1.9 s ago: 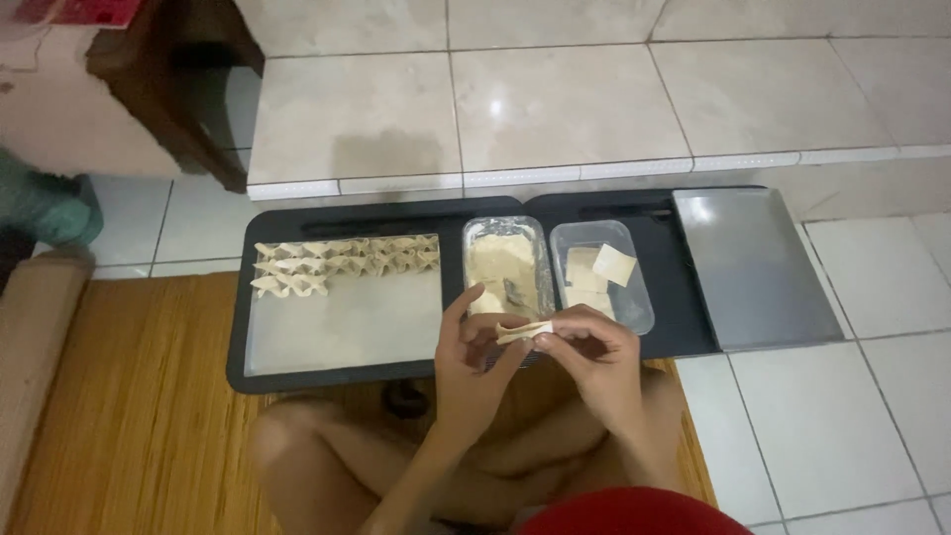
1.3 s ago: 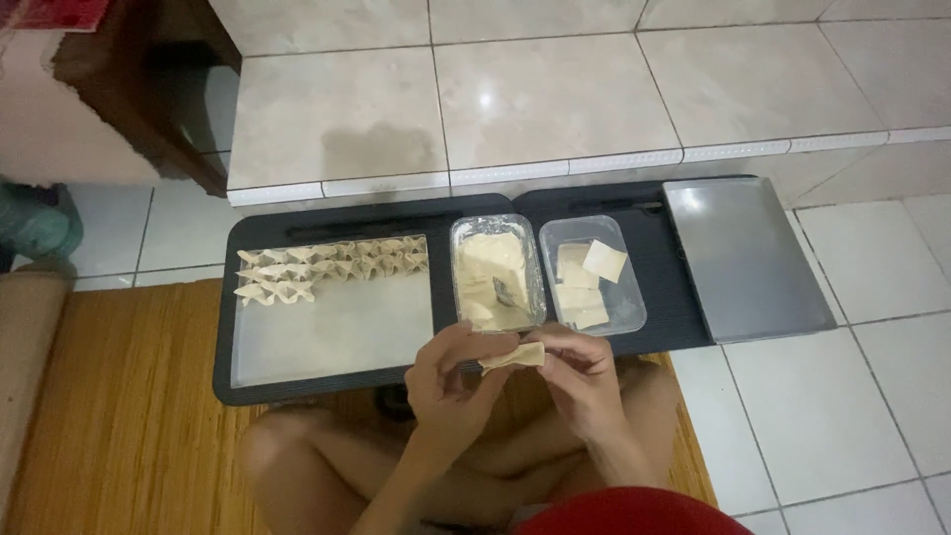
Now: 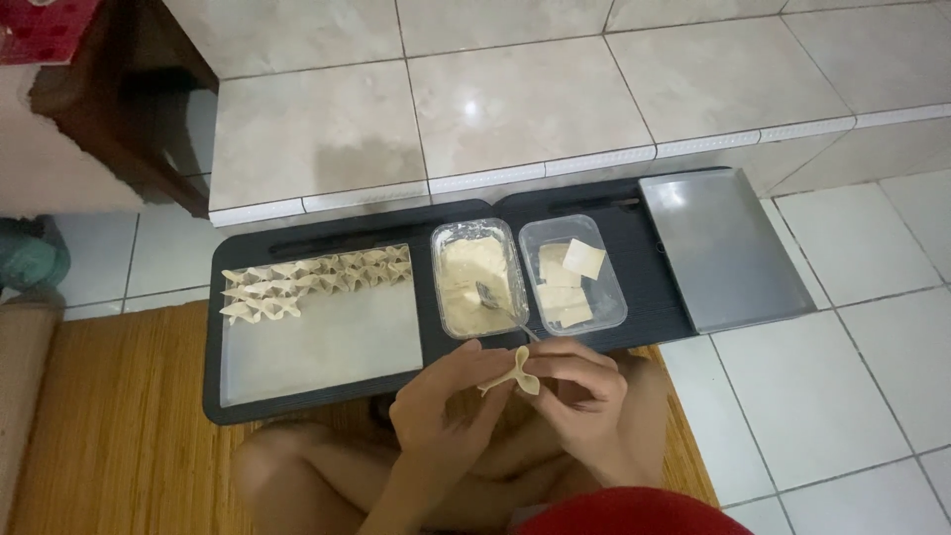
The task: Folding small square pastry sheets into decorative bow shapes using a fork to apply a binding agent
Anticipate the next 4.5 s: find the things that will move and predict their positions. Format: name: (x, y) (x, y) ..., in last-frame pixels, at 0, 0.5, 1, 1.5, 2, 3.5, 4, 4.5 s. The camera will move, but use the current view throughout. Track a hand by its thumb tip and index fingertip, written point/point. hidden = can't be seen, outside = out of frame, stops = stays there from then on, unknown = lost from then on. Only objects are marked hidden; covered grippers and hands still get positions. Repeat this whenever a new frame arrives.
bow-folded pastry sheet: (516, 373) (520, 346) (519, 361) (527, 373) (523, 373) (514, 382) (486, 356) (501, 374)
left hand: (508, 374)/(506, 364) (499, 376)/(462, 316) (511, 371)/(509, 357) (524, 376)/(516, 366) (513, 375)/(505, 364) (500, 378)/(503, 372) (472, 366)/(469, 352) (486, 374)/(465, 355)
right hand: (521, 377)/(524, 370) (521, 348)/(521, 337) (526, 352)/(519, 344) (531, 361)/(518, 356) (527, 359)/(518, 358) (517, 362)/(510, 368) (485, 379)/(493, 358) (508, 363)/(499, 363)

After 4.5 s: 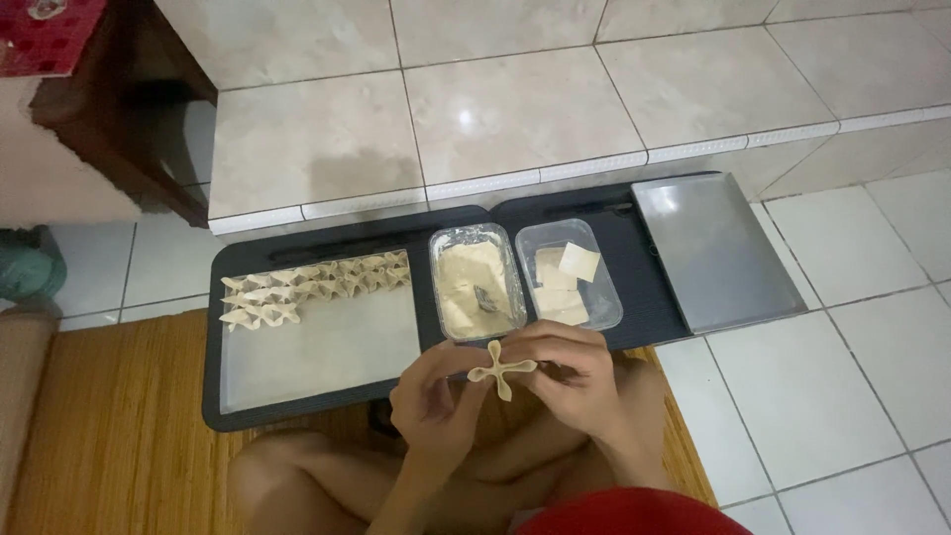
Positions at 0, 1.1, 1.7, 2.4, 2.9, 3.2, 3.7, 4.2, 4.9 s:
bow-folded pastry sheet: (499, 370) (419, 356) (360, 369) (343, 352) (322, 315) (312, 315) (311, 312) (303, 310) (300, 305)
left hand: (485, 370)/(464, 352) (403, 370)/(370, 365) (347, 381)/(312, 373) (340, 378)/(298, 373) (295, 411)/(290, 397) (291, 419)/(283, 404) (293, 420)/(286, 407) (297, 422)/(286, 408) (300, 363)/(283, 348)
right hand: (506, 359)/(497, 359) (417, 360)/(406, 353) (348, 368)/(334, 367) (327, 363)/(323, 355) (313, 318)/(313, 319) (301, 320)/(301, 315) (304, 322)/(297, 307) (300, 326)/(296, 308) (314, 334)/(315, 315)

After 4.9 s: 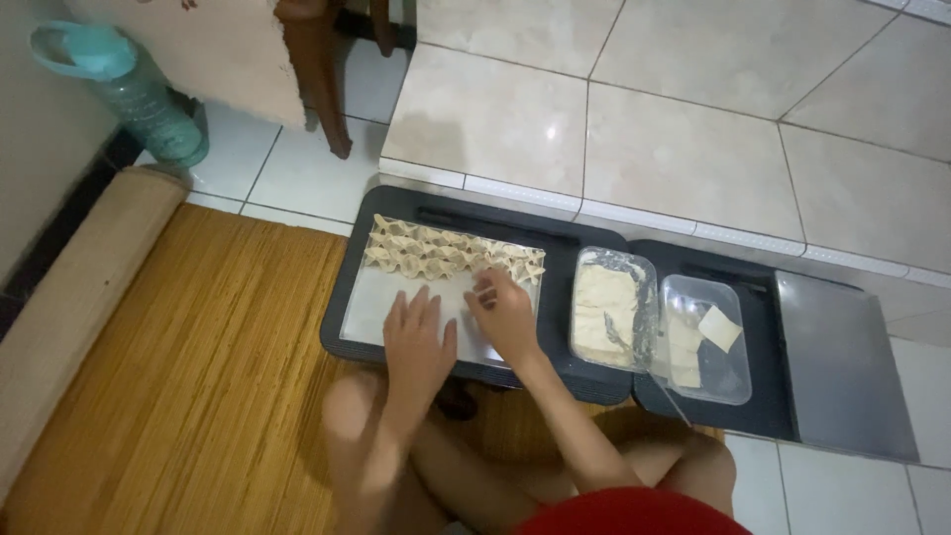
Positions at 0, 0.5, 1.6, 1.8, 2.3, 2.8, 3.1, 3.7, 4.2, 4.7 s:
square pastry sheet: (719, 328) (719, 328) (719, 328) (719, 328) (719, 314) (721, 323) (735, 320) (585, 324) (573, 322) (565, 321)
metal fork: (646, 369) (646, 369) (646, 369) (646, 369) (646, 369) (646, 369) (646, 369) (646, 369) (662, 350) (676, 328)
left hand: (449, 318)/(437, 298) (455, 306)/(435, 275) (457, 306)/(448, 286) (487, 319)/(484, 302) (583, 369)/(592, 356) (593, 374)/(603, 362) (633, 372)/(640, 357) (606, 324)/(619, 311) (584, 312)/(587, 295) (576, 310)/(576, 292)
right hand: (466, 297)/(472, 279) (553, 417)/(550, 417) (719, 423)/(709, 429) (775, 364)/(774, 356) (734, 335)/(747, 303) (739, 333)/(734, 320) (744, 330)/(763, 302) (674, 380)/(686, 341) (685, 365)/(673, 359) (688, 320)/(665, 335)

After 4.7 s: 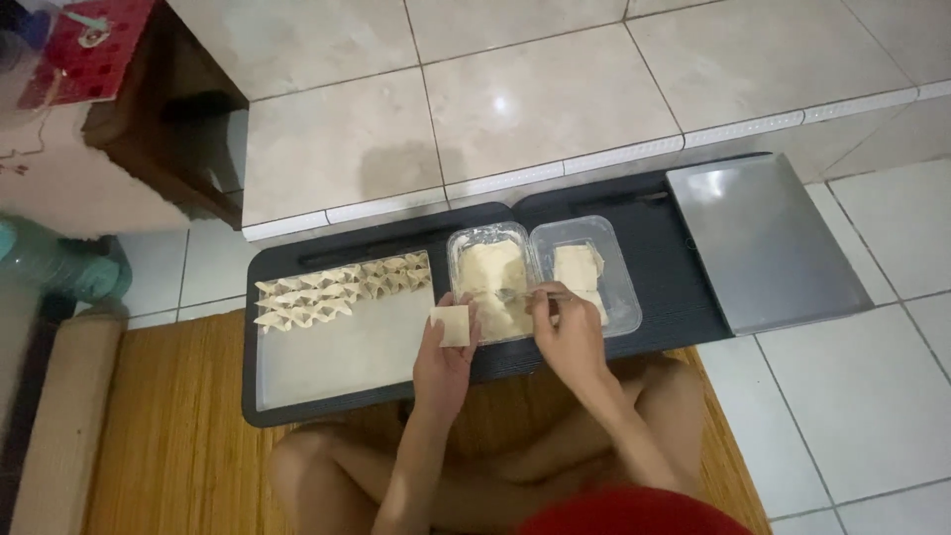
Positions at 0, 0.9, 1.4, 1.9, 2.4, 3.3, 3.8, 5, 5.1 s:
square pastry sheet: (450, 325) (450, 324) (451, 325) (451, 326) (446, 327) (448, 329) (450, 329) (478, 308) (483, 310)
metal fork: (544, 296) (561, 280) (543, 281) (543, 275) (574, 260) (532, 276) (539, 269) (565, 310) (563, 313)
left hand: (439, 318)/(446, 295) (438, 319)/(447, 296) (438, 319)/(447, 295) (438, 320)/(444, 295) (434, 320)/(443, 295) (438, 323)/(444, 298) (439, 324)/(446, 300) (464, 303)/(474, 290) (466, 306)/(478, 293)
right hand: (535, 290)/(526, 310) (566, 275)/(554, 293) (542, 275)/(528, 294) (561, 266)/(543, 274) (595, 256)/(576, 262) (543, 265)/(526, 275) (568, 268)/(552, 270) (602, 322)/(580, 320) (600, 323)/(579, 323)

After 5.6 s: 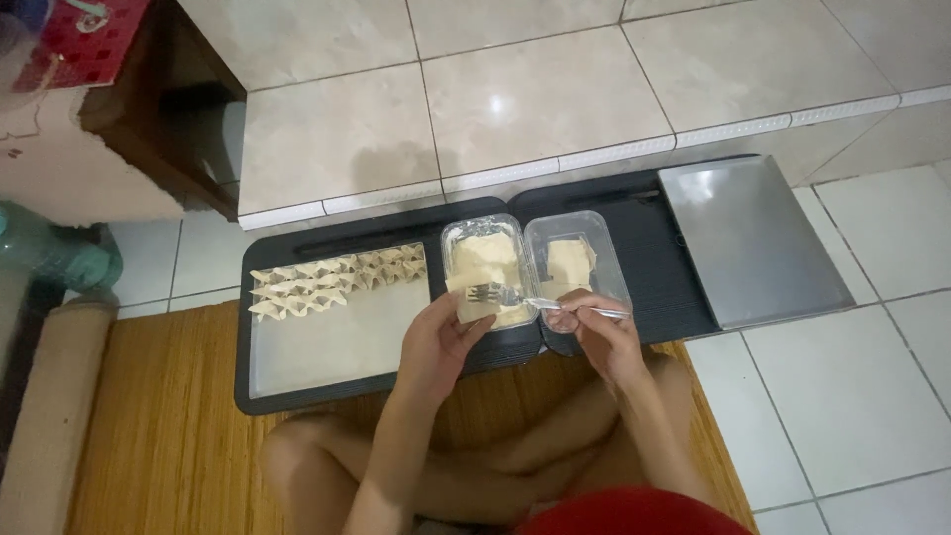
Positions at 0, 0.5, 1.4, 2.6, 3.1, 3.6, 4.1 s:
square pastry sheet: (475, 299) (476, 305) (431, 302) (447, 308) (444, 308) (452, 304) (464, 318)
metal fork: (547, 303) (553, 306) (585, 273) (532, 266) (546, 261) (551, 268) (534, 302)
left hand: (457, 293)/(477, 285) (461, 295)/(478, 290) (418, 299)/(432, 290) (433, 307)/(444, 295) (430, 306)/(442, 292) (433, 305)/(448, 290) (438, 316)/(462, 300)
right hand: (579, 309)/(564, 312) (587, 309)/(575, 311) (608, 267)/(589, 284) (555, 246)/(537, 259) (578, 247)/(557, 255) (589, 264)/(569, 265) (570, 288)/(559, 299)

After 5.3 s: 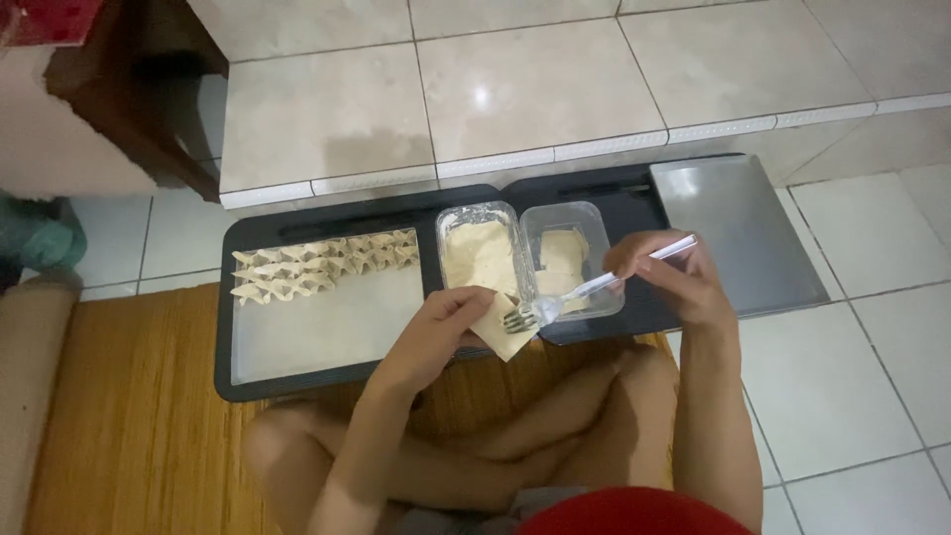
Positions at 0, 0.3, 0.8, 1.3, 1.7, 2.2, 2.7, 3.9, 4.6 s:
square pastry sheet: (502, 325) (499, 304) (487, 279) (477, 280) (476, 283) (484, 288) (488, 294) (496, 297) (450, 290)
metal fork: (594, 285) (597, 279) (578, 305) (604, 302) (577, 315) (567, 329) (612, 302) (586, 315) (597, 268)
left hand: (489, 291)/(510, 297) (482, 285)/(496, 278) (465, 280)/(467, 270) (456, 279)/(457, 267) (456, 294)/(455, 275) (467, 301)/(461, 279) (463, 302)/(464, 278) (474, 305)/(474, 280) (427, 294)/(427, 270)
right hand: (633, 258)/(614, 277) (635, 268)/(613, 281) (614, 317)/(596, 319) (652, 315)/(630, 313) (623, 331)/(601, 324) (617, 347)/(597, 337) (675, 316)/(647, 316) (626, 324)/(611, 324) (638, 265)/(614, 283)

